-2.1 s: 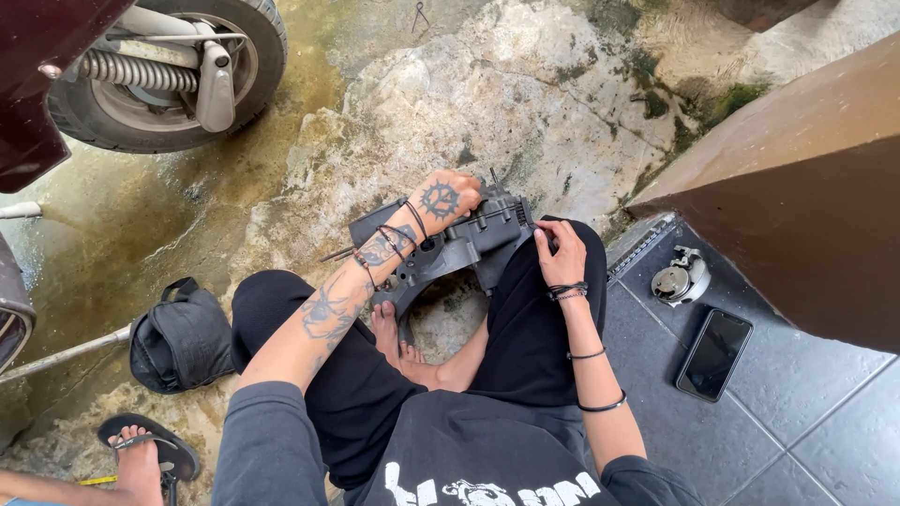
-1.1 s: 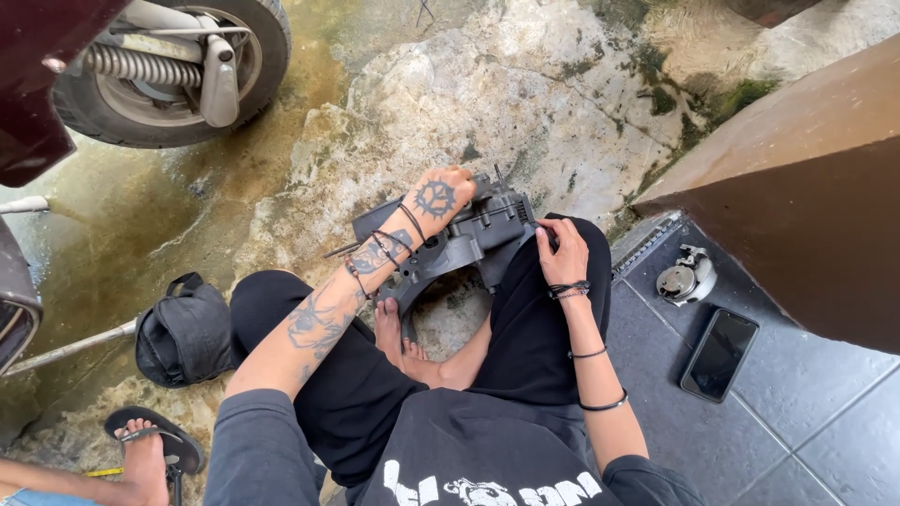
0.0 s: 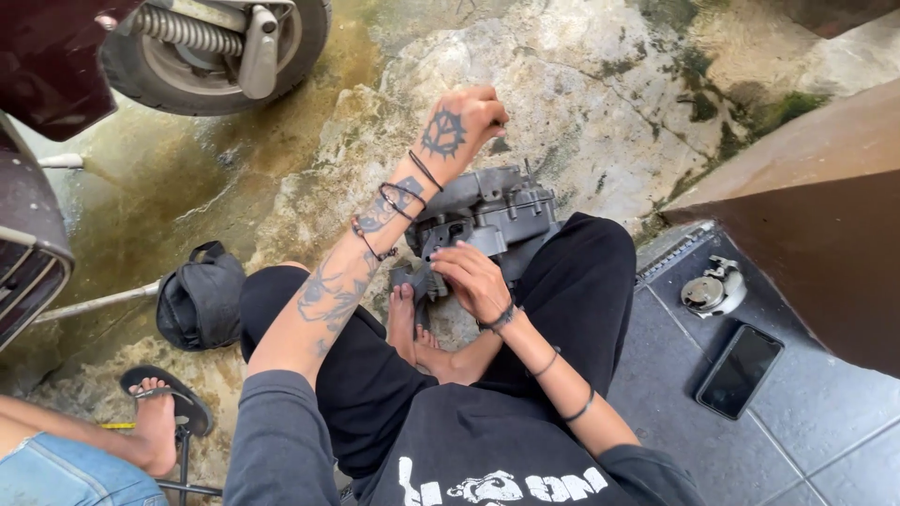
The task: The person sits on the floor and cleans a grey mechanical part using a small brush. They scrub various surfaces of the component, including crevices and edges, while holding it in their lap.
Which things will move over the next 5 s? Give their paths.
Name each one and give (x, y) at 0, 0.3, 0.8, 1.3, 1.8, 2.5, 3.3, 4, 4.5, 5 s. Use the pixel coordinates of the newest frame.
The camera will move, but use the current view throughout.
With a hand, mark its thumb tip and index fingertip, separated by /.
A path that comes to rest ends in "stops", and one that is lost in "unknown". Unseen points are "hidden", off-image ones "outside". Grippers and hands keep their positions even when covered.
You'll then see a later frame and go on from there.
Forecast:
small dark scrap of sandpaper: hidden (477, 144) (458, 141) (478, 139) (478, 141) (488, 166) (497, 192) (504, 183) (493, 194) (525, 153)
left hand: (504, 126)/(500, 128) (477, 144)/(475, 143) (465, 146)/(469, 142) (482, 151)/(488, 133) (485, 150)/(490, 134) (501, 181)/(512, 152) (490, 158)/(495, 135) (490, 174)/(488, 172) stops
right hand: (445, 271)/(433, 267) (448, 248)/(435, 235) (467, 216)/(465, 210) (434, 233)/(432, 228) (450, 233)/(449, 222) (515, 199)/(529, 169) (498, 195)/(500, 180) (505, 188)/(505, 170) (493, 195)/(494, 186) (524, 155)/(528, 144)

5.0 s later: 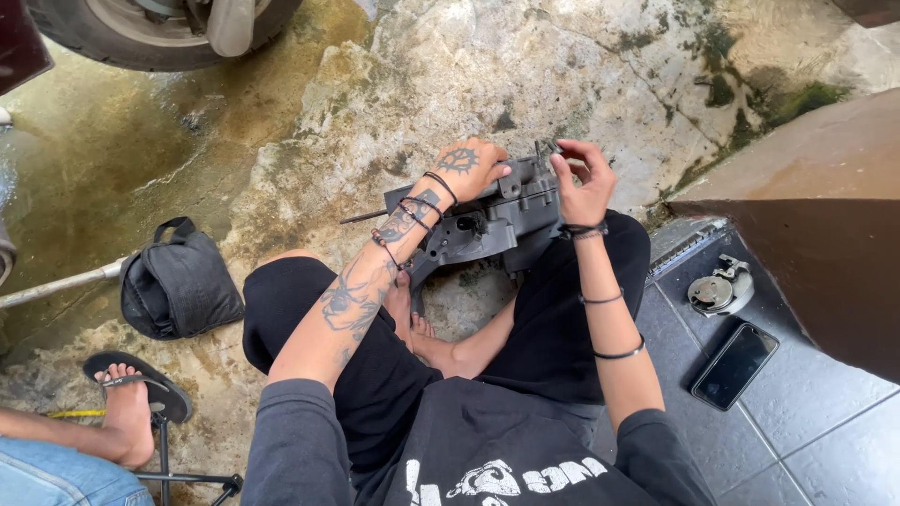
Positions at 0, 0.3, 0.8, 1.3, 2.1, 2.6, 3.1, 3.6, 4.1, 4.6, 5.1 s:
small dark scrap of sandpaper: (554, 150) (534, 159) (517, 186) (520, 190) (544, 159) (528, 161) (535, 166) (516, 192) (529, 175) (515, 190) (518, 186)
right hand: (553, 152)/(559, 140) (532, 156)/(534, 148) (521, 187)/(516, 177) (520, 191)/(522, 183) (547, 162)/(546, 152) (529, 163)/(528, 150) (533, 172)/(535, 153) (520, 192)/(518, 192) (534, 178)/(529, 171) (520, 195)/(517, 187) (520, 191)/(522, 179)

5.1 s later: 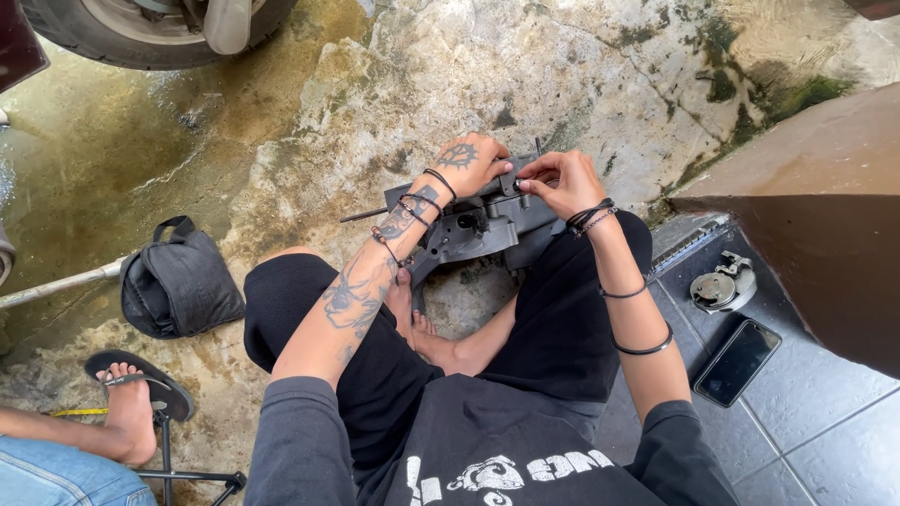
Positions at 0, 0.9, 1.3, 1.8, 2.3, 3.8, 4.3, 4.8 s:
small dark scrap of sandpaper: (517, 181) (535, 155) (517, 179) (524, 178) (518, 181) (521, 177) (515, 181) (511, 185)
right hand: (520, 186)/(521, 175) (536, 158)/(537, 147) (518, 179)/(520, 172) (525, 181)/(526, 170) (519, 183)/(521, 173) (522, 177)/(522, 168) (517, 184)/(515, 172) (515, 189)/(514, 178)

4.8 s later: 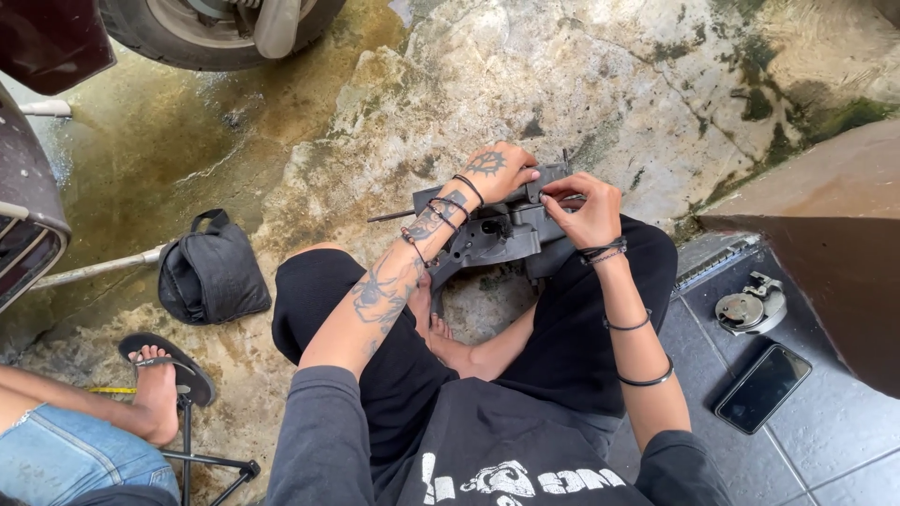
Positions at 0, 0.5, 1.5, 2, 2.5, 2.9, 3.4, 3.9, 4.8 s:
small dark scrap of sandpaper: (541, 194) (547, 192) (555, 194) (564, 171) (546, 192) (628, 214) (586, 198) hidden hidden
left hand: (537, 174)/(535, 171) (538, 174)/(535, 174) (536, 174)/(531, 175) (533, 174)/(531, 171) (534, 175)/(532, 173) (534, 174)/(532, 169) (478, 194)/(488, 186) (505, 251)/(492, 239) (489, 221)/(478, 230)
right hand: (545, 198)/(544, 187) (548, 197)/(550, 184) (556, 194)/(557, 188) (564, 176)/(566, 167) (548, 192)/(547, 187) (625, 219)/(637, 209) (588, 204)/(591, 194) (556, 192)/(556, 189) (547, 199)/(550, 186)

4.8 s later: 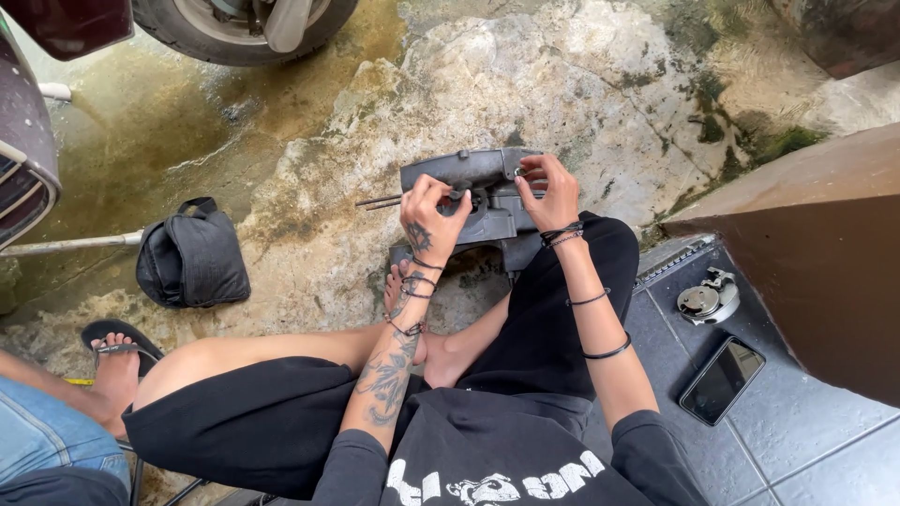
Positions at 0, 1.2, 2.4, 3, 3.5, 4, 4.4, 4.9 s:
small black brush: hidden (499, 171) (508, 148) (503, 164) (504, 151) (506, 150) (504, 147) (504, 166)
left hand: (466, 190)/(455, 198) (464, 135)/(458, 156) (452, 138)/(454, 166) (449, 137)/(452, 168) (450, 140)/(454, 166) (450, 140)/(452, 168) (448, 137)/(449, 168) (433, 152)/(446, 156)
right hand: (518, 177)/(522, 165) (502, 194)/(499, 166) (512, 174)/(511, 146) (503, 190)/(504, 161) (506, 178)/(504, 149) (515, 175)/(510, 145) (506, 171)/(504, 142) (520, 183)/(506, 156)

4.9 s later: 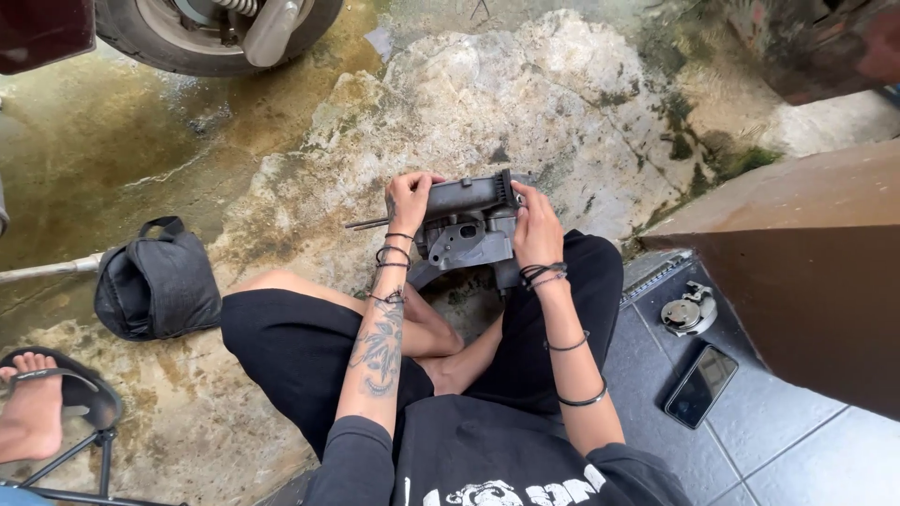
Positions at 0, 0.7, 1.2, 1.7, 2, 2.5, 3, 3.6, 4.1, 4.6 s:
grey metal engine casing: (468, 225) (463, 224) (461, 225) (465, 225) (472, 227) (485, 225) stops
small black brush: (509, 194) (498, 189) (482, 200) (494, 200) (534, 185) (572, 173) (574, 172) (554, 205) (583, 202) (573, 217)
left hand: (431, 175)/(444, 179) (429, 170)/(444, 180) (428, 172)/(444, 181) (427, 173)/(444, 183) (425, 173)/(441, 181) (452, 166)/(455, 184) stops
right hand: (524, 210)/(511, 184) (505, 209)/(492, 186) (496, 218)/(480, 197) (503, 219)/(491, 200) (542, 194)/(543, 166) (529, 174)/(541, 170) (526, 187)/(540, 177) (534, 188)/(542, 193) (546, 212)/(557, 199) (541, 213)/(553, 208)

